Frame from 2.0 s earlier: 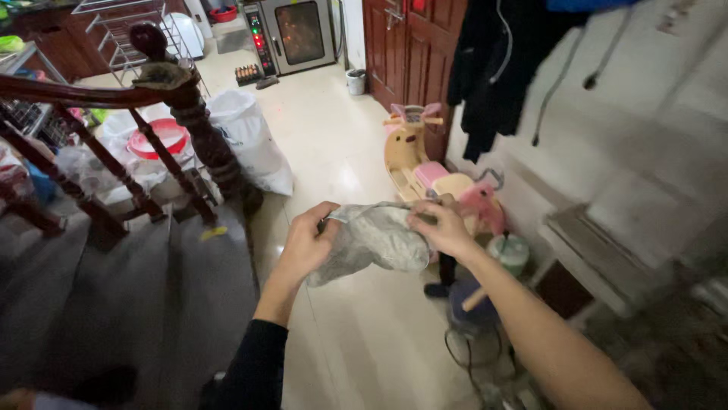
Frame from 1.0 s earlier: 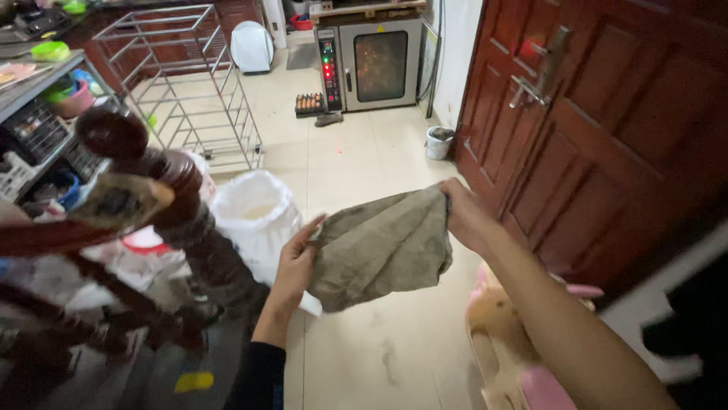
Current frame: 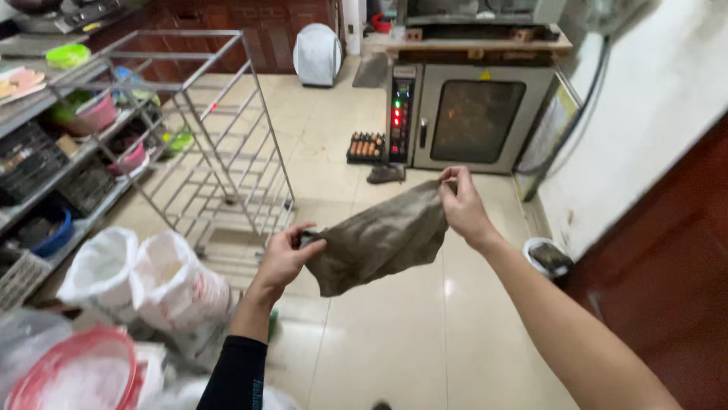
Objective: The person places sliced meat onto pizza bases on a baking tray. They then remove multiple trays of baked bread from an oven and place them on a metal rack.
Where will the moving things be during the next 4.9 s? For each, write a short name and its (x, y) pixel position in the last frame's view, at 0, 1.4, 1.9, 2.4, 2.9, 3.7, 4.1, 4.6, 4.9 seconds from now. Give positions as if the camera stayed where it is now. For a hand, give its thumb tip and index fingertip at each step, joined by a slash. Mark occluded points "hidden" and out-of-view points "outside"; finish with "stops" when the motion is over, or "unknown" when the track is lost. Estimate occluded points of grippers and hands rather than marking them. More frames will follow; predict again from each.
grey cleaning cloth: (379, 239) (320, 47) (273, 15) (203, 21) (131, 24) (39, 73) outside outside outside
left hand: (324, 243)/(322, 225) (296, 13)/(293, 14) outside outside outside (37, 79)/(32, 88) outside outside outside
right hand: (442, 186)/(442, 179) (312, 13)/(309, 22) outside outside/(187, 4) (110, 6)/(110, 14) outside/(6, 62) outside outside outside

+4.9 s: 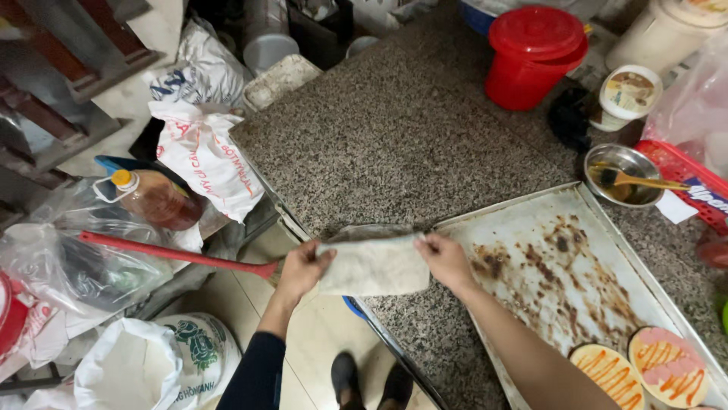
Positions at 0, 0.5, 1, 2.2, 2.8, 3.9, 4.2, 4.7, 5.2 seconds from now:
grey cleaning cloth: (373, 263) (368, 248) (353, 249) (398, 217) outside outside stops
left hand: (333, 254)/(327, 259) (359, 258)/(347, 229) (338, 253)/(328, 245) (387, 212)/(393, 208) (670, 353)/(694, 326) outside outside outside outside
right hand: (416, 244)/(421, 249) (372, 268)/(375, 238) (374, 262)/(381, 232) (445, 234)/(455, 227) outside outside outside outside outside

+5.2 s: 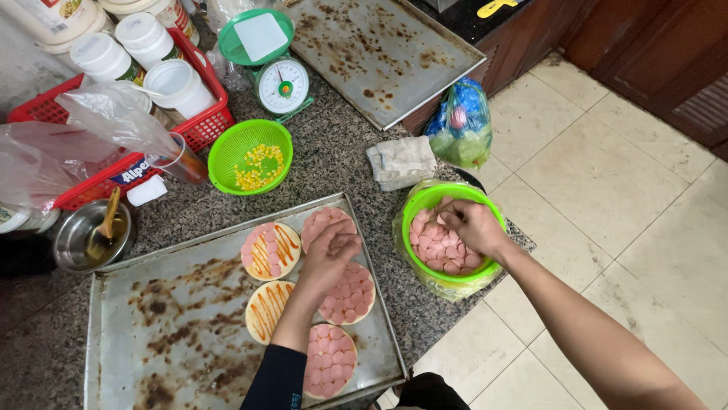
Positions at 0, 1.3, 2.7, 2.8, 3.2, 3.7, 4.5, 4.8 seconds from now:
handful of pink meat slices: (446, 216) (455, 229) (324, 274) (311, 280) (297, 293) (276, 290) (322, 272) (317, 276)
left hand: (356, 241)/(352, 222) (377, 241)/(378, 228) (306, 277)/(314, 260) (294, 282)/(300, 268) (281, 299)/(279, 292) (273, 289)/(267, 288) (266, 271)/(265, 266) (265, 271)/(262, 272)
right hand: (443, 218)/(441, 214) (455, 247)/(452, 226) (343, 261)/(329, 258) (330, 267)/(320, 265) (310, 278)/(301, 274) (280, 289)/(279, 283) (323, 268)/(320, 262) (314, 272)/(314, 271)

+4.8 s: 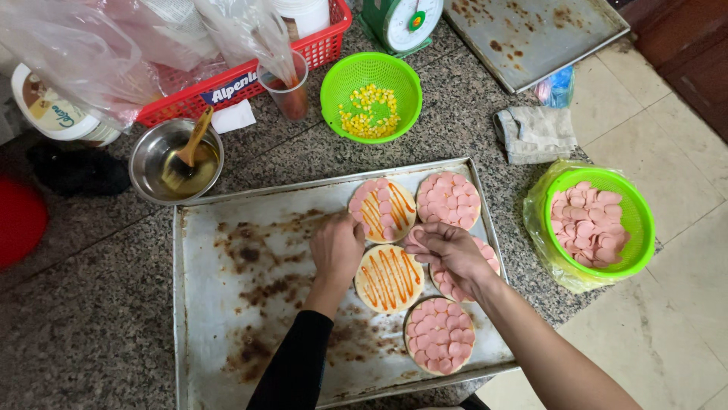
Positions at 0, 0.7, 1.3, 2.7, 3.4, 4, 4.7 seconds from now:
handful of pink meat slices: (417, 238) (416, 238) (438, 231) (409, 234) (418, 220) (420, 215) (354, 219)
left hand: (361, 224)/(355, 225) (400, 239)/(401, 233) (360, 231)/(353, 229) (382, 232)/(376, 237) (362, 200)/(357, 200) (368, 199)/(361, 202) (355, 211)/(349, 210)
right hand: (419, 233)/(412, 232) (430, 219)/(407, 228) (447, 227)/(433, 223) (422, 236)/(412, 226) (423, 216)/(420, 213) (432, 210)/(420, 212) (422, 211)/(407, 211)

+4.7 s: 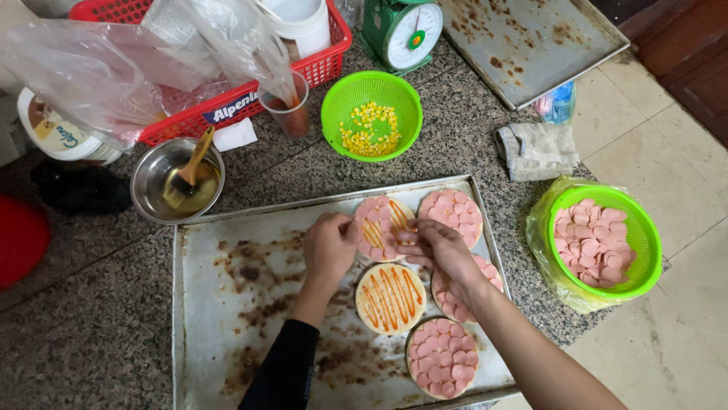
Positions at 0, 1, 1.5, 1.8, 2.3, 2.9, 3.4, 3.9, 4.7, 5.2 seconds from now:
handful of pink meat slices: (356, 232) (379, 218) (376, 238) stops
handful of pink meat slices: hidden hidden hidden (571, 234) (569, 219) (543, 235) (474, 244) (439, 239) (423, 247) (399, 256)
left hand: (356, 224)/(351, 223) (385, 221)/(376, 222) (493, 241)/(485, 236) (530, 269)/(523, 256) (540, 259)/(529, 246) (555, 235)/(545, 225) (479, 250)/(477, 242) (377, 239)/(368, 236) (372, 243)/(363, 246) (398, 257)/(398, 247)
right hand: (424, 225)/(409, 225) (456, 222)/(443, 221) (616, 247)/(610, 239) (570, 250)/(561, 227) (569, 218)/(562, 209) (553, 220)/(527, 219) (480, 222)/(457, 231) (448, 234)/(436, 234) (433, 248)/(424, 239) (407, 258)/(398, 247)

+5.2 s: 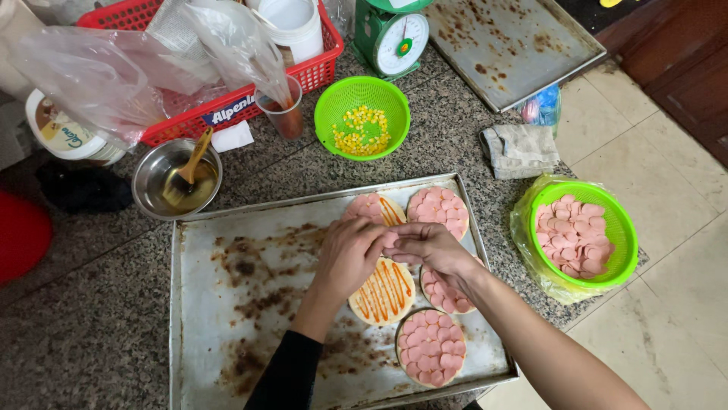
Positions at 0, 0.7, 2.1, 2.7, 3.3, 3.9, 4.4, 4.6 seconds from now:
handful of pink meat slices: (389, 240) (398, 232) (396, 240) (405, 239) (390, 245) (377, 220) (376, 218) (376, 214)
left hand: (387, 239)/(387, 230) (339, 217)/(332, 219) (354, 235)/(347, 234) (355, 238)/(349, 241) (392, 239)/(382, 239) (385, 212)/(378, 216) (376, 210)/(367, 212) (375, 196)/(365, 201)
right hand: (397, 243)/(389, 235) (409, 233)/(402, 226) (406, 230)/(395, 236) (414, 241)/(409, 235) (405, 243)/(397, 237) (457, 224)/(446, 224) (456, 224)/(444, 224) (471, 222)/(458, 221)

